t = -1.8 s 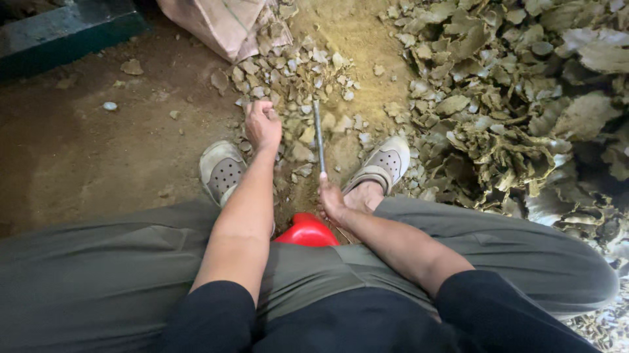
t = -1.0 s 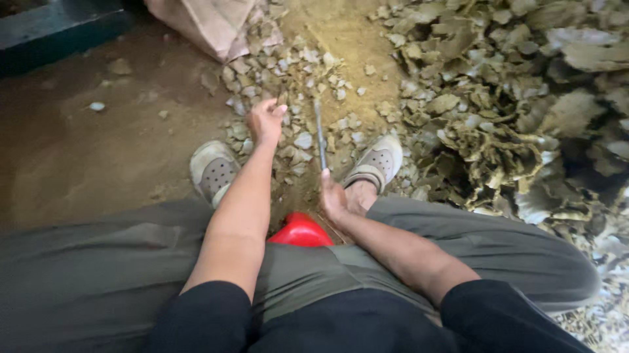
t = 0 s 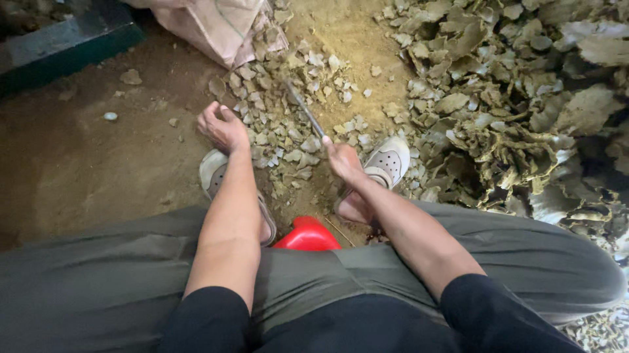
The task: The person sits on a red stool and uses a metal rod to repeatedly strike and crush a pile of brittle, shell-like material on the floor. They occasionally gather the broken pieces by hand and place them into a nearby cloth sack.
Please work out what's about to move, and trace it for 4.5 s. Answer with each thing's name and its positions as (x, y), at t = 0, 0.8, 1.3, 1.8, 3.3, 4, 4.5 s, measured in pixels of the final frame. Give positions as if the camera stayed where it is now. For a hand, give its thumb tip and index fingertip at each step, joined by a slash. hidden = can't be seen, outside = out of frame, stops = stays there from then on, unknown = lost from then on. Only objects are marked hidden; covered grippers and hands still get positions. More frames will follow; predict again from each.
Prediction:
metal rod: (307, 113) (295, 73) (325, 72) (329, 74) (256, 131) (287, 107) (279, 118)
left hand: (224, 107)/(215, 103) (263, 97)/(248, 76) (267, 93)/(258, 82) (215, 85)/(215, 78) (108, 146)/(116, 69) (90, 143)/(95, 67) (90, 144)/(93, 76)
right hand: (325, 142)/(333, 159) (311, 113)/(316, 135) (334, 104)/(338, 128) (336, 121)/(337, 140) (286, 156)/(296, 165) (310, 143)/(319, 158) (304, 146)/(310, 153)

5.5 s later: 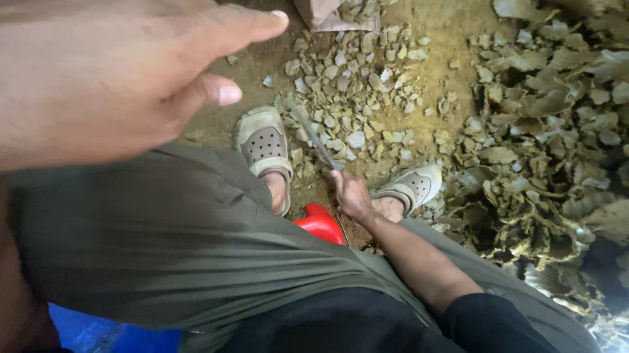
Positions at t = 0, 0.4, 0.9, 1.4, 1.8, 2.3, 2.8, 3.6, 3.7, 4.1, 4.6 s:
metal rod: (313, 136) (329, 126) (351, 117) (431, 105) (626, 176) (628, 176) outside outside outside outside outside
left hand: (234, 85)/(270, 12) (230, 77)/(269, 4) (224, 73)/(267, 3) (186, 95)/(223, 12) (256, 127)/(315, 55) (338, 169)/(377, 105) (289, 191)/(332, 110) (276, 182)/(312, 104) (255, 182)/(286, 96) (278, 220)/(226, 164) (216, 186)/(264, 75)
right hand: (334, 169)/(339, 179) (344, 164)/(346, 177) (351, 165)/(350, 181) (413, 151)/(401, 172) (551, 214)/(519, 229) (549, 228)/(509, 245) (570, 318)/(522, 331) outside outside outside outside

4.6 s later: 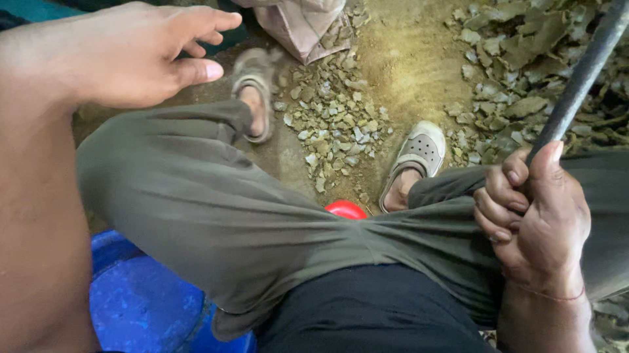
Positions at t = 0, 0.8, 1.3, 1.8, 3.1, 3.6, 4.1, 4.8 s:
metal rod: (580, 82) (574, 107) (586, 101) (615, 123) hidden hidden hidden (421, 157)
left hand: (211, 71)/(224, 22) (284, 85)/(290, 50) (276, 55)/(266, 62) (284, 48)/(268, 43) (133, 146)/(126, 41) (227, 92)/(239, 52) (276, 61)/(285, 42) (287, 106)/(263, 99)
right hand: (568, 146)/(521, 180) (594, 141)/(540, 187) (598, 139)/(543, 186) outside/(584, 178) (623, 141)/(603, 167) outside (426, 220)/(427, 229) (429, 112)/(441, 110)

